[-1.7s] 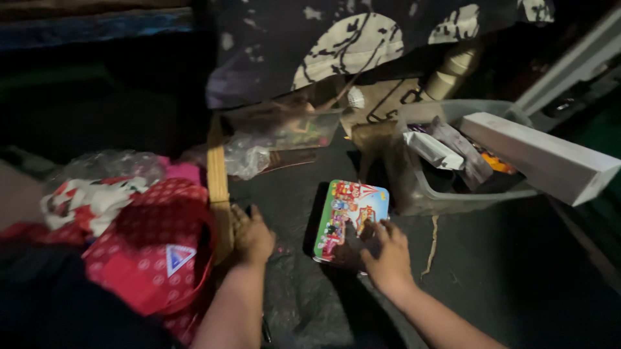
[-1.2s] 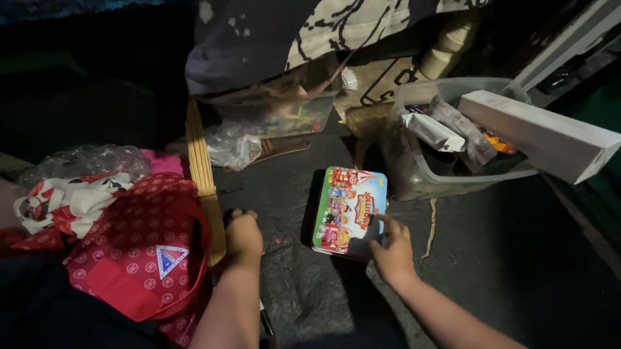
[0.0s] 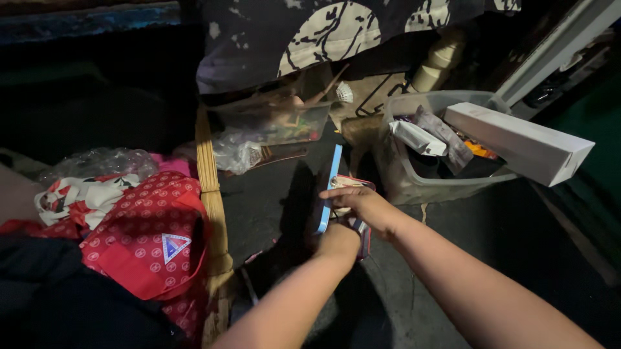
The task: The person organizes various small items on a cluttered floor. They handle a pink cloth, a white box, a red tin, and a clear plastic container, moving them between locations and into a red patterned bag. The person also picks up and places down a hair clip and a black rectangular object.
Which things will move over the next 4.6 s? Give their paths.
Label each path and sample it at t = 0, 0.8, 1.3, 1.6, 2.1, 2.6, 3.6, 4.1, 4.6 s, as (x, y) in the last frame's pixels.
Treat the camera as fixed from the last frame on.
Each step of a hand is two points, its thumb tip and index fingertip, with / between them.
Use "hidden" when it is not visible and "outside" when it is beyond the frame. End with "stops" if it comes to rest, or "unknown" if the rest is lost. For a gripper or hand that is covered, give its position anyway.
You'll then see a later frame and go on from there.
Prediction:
colorful cartoon tin box: (344, 208) (348, 220) (347, 220) (346, 216) (348, 230) (346, 228) (349, 221) stops
black and white marker pen: (248, 286) (248, 286) hidden hidden hidden hidden (261, 311) (314, 228) (343, 237)
left hand: (341, 257)/(341, 249) (257, 208)/(248, 189) (249, 206)/(249, 205) (317, 196)/(314, 193) (368, 190)/(360, 187) (335, 201)/(335, 175) (260, 282)/(260, 277) (305, 228)/(312, 224) (255, 252)/(257, 244)
right hand: (338, 202)/(322, 198) (373, 241)/(371, 227) (372, 245)/(370, 224) (371, 221)/(365, 209) (362, 198)/(353, 198) (356, 211)/(352, 218) (354, 264)/(348, 239) (329, 239)/(324, 230) (347, 237)/(340, 240)

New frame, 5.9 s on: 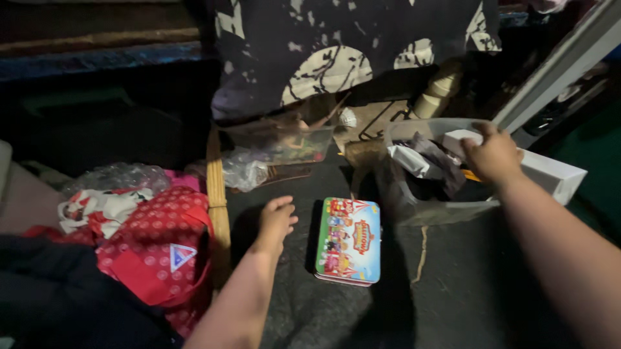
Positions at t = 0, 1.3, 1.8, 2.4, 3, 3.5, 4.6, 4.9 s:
clear plastic container of packets: (441, 174) (490, 182) (506, 185) (511, 191) (520, 193) (502, 169) stops
long white box: (524, 167) (517, 143) stops
left hand: (293, 206)/(292, 198) (379, 183)/(377, 169) (385, 190)/(383, 177) (365, 181)/(362, 168) (343, 218)/(345, 209) (375, 194)/(351, 170) (369, 196)/(349, 161) (372, 195)/(346, 162)
right hand: (464, 145)/(475, 128) (558, 195)/(563, 191) (458, 206)/(451, 191) (490, 236)/(490, 232) (488, 229)/(490, 230) (428, 217)/(419, 199) (371, 156)/(367, 131) (371, 159)/(366, 128)

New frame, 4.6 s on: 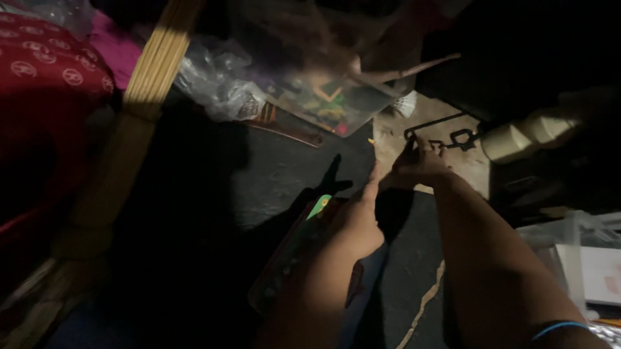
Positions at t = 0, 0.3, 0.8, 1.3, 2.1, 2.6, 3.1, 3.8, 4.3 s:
colorful cartoon tin box: (303, 254) (303, 254) (303, 254) (303, 254) (303, 254) (303, 254) (303, 254) (300, 273) (308, 276)
black clothes hanger: (444, 134) (440, 133) (440, 145) (419, 171) (553, 265) hidden hidden hidden hidden
left hand: (371, 229)/(375, 163) (376, 231)/(371, 161) (384, 235)/(378, 169) (364, 221)/(360, 196) (445, 260)/(440, 209) unknown
right hand: (400, 171)/(414, 137) (397, 174)/(417, 133) (401, 178)/(408, 162) (398, 221)/(400, 177) (522, 322)/(543, 298) unknown

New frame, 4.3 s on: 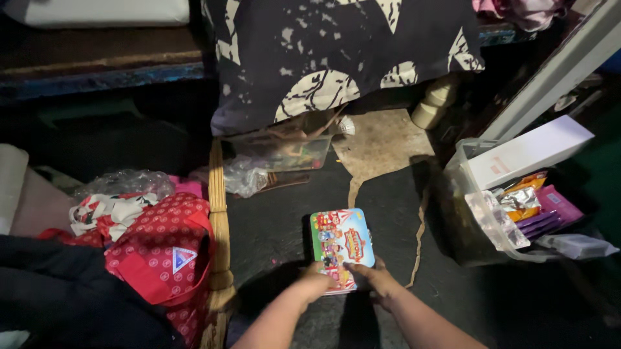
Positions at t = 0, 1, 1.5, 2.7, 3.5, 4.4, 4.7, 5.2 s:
colorful cartoon tin box: (342, 248) (336, 248) (331, 247) (321, 243) (327, 241) stops
left hand: (336, 285)/(329, 265) (323, 266)/(318, 221) (324, 268)/(316, 227) (317, 267)/(314, 254) (323, 263)/(318, 243) (323, 252)/(314, 223) stops
right hand: (351, 266)/(364, 259) (363, 268)/(351, 242) (349, 262)/(343, 243) (347, 251)/(347, 233) (339, 266)/(332, 251) (345, 254)/(341, 241) stops

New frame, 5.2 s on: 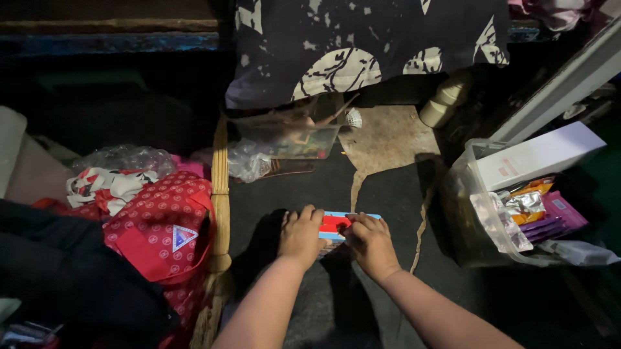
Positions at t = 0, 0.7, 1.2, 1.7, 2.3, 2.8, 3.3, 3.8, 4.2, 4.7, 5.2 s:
colorful cartoon tin box: (336, 229) (336, 230) (400, 158) (550, 187) (541, 209) stops
black pillow with star pattern: (363, 45) (363, 45) (363, 45) (363, 45) (363, 45) (363, 45) outside outside stops
left hand: (325, 242)/(321, 212) (328, 246)/(320, 210) (346, 200)/(327, 161) (326, 202)/(321, 175) (338, 157)/(335, 138) (337, 91)/(347, 26) outside (347, 108)/(362, 57) (334, 172)/(336, 147) (325, 175)/(321, 155) (294, 161)/(287, 139)
right hand: (348, 240)/(349, 233) (350, 248)/(350, 214) (422, 187)/(441, 172) (560, 194)/(572, 207) (439, 154)/(451, 124) (385, 92)/(405, 20) (384, 22)/outside (427, 55)/outside (418, 162)/(412, 145) (372, 177)/(364, 157) (365, 186)/(359, 166)

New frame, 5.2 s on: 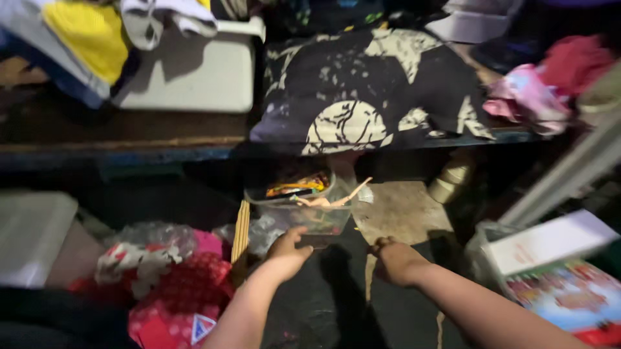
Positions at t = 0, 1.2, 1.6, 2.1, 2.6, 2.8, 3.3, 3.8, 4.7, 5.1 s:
white shuttlecock: (365, 194) (365, 194) (381, 202) (408, 215) (445, 232) (476, 242) hidden hidden hidden hidden
pink clothespin: hidden hidden hidden hidden (419, 246) (433, 254) (398, 243) (346, 191) (254, 36) (233, 57)
left hand: (310, 249)/(303, 228) (352, 258)/(341, 239) (345, 249)/(336, 229) (342, 244)/(337, 227) (429, 250)/(421, 234) (436, 258)/(433, 247) (402, 247)/(396, 232) (347, 197)/(348, 172) (232, 177)/(215, 138) (254, 196)/(254, 176)
right hand: (380, 274)/(372, 253) (352, 210)/(347, 198) (352, 212)/(348, 198) (384, 230)/(374, 220) (434, 243)/(426, 227) (471, 252)/(463, 235) (492, 247)/(484, 226) (383, 215)/(377, 191) (257, 48)/(270, 46) (262, 162)/(249, 142)

